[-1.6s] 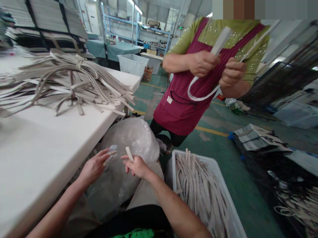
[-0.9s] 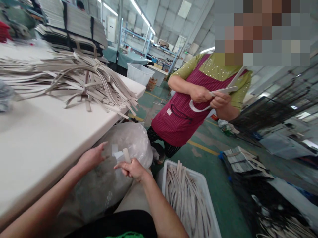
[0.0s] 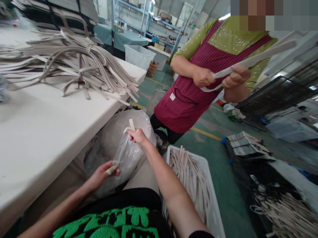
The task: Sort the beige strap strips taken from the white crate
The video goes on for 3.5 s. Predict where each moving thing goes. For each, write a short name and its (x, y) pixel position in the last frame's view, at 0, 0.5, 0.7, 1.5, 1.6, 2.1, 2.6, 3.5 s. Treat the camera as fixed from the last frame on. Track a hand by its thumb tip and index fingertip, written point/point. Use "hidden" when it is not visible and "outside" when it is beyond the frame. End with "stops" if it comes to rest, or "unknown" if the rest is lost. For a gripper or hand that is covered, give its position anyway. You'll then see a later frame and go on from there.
beige strap strip: (132, 126) (129, 123) (134, 137) (131, 154) (129, 158) (125, 160) (127, 161) (126, 163)
clear plastic sleeve: (121, 149) (117, 148) (113, 159) (119, 155) (117, 153) (119, 152) (118, 154) (120, 157)
left hand: (119, 166)/(120, 167) (121, 164)/(121, 167) (114, 155)/(116, 153) (123, 153)/(120, 156) (121, 151)/(118, 152) (125, 153)/(122, 155) (119, 154)/(122, 155) unknown
right hand: (126, 130)/(124, 135) (124, 127)/(122, 131) (127, 143)/(126, 152) (124, 160)/(121, 166) (122, 165)/(119, 173) (119, 166)/(117, 176) (121, 167)/(119, 176) (118, 168)/(118, 180)

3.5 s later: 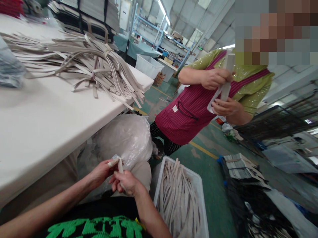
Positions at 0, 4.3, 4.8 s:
beige strap strip: (120, 167) (126, 170) (123, 164)

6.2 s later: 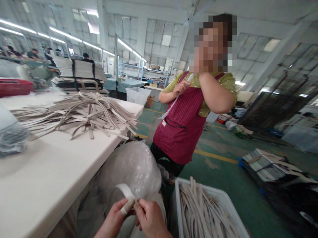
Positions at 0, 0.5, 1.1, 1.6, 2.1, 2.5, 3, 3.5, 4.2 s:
beige strap strip: (130, 196) (135, 187) (148, 196) (153, 194) (133, 187) (127, 197) (120, 196) (120, 198) (200, 212)
left hand: (132, 200)/(137, 208) (125, 192)/(137, 199) (123, 171)/(123, 170) (124, 173)/(123, 173) (132, 208)/(131, 211) (126, 195)/(131, 208) (121, 179)/(130, 186) (124, 183)/(126, 188) (141, 220)/(139, 209)
right hand: (136, 202)/(138, 217) (134, 187)/(126, 203) (175, 205)/(170, 207) (179, 196)/(174, 198) (132, 184)/(123, 193) (123, 201)/(120, 218) (117, 205)/(117, 228) (134, 220)/(135, 212) (196, 211)/(191, 214)

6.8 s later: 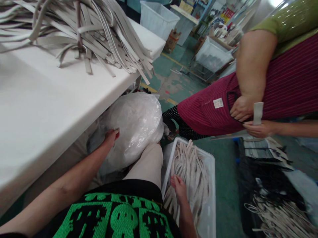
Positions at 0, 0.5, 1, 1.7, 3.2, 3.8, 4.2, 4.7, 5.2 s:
clear plastic sleeve: hidden (112, 122) (116, 138) (119, 125) hidden (112, 120) (118, 107) (122, 121) (130, 137)
bunch of beige strap strips: hidden hidden hidden (112, 15) (88, 11) (66, 71) (106, 140) (145, 170) (142, 221)
left hand: (120, 128)/(119, 130) (117, 126)/(116, 119) (103, 152)/(100, 137) (122, 139)/(124, 139) unknown
right hand: (175, 175)/(173, 176) (135, 140)/(127, 148) (125, 119)/(118, 122) (114, 113)/(111, 117) (119, 55)/(120, 55) (119, 123)/(122, 123) (151, 166)/(152, 164) (159, 188)/(159, 179) (121, 162)/(125, 163)

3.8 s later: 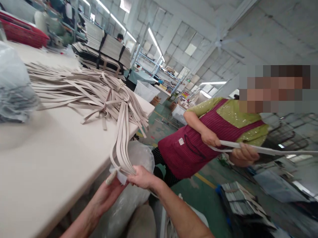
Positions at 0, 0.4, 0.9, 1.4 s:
clear plastic sleeve: (121, 177) (127, 162) (134, 178) (139, 197)
bunch of beige strap strips: (123, 149) (146, 203) outside outside
left hand: (119, 169)/(125, 168) (124, 158)/(128, 156) (141, 179)/(138, 180) (149, 206)/(145, 203)
right hand: (125, 179)/(127, 178) outside/(154, 235) outside (128, 233)/(128, 237)

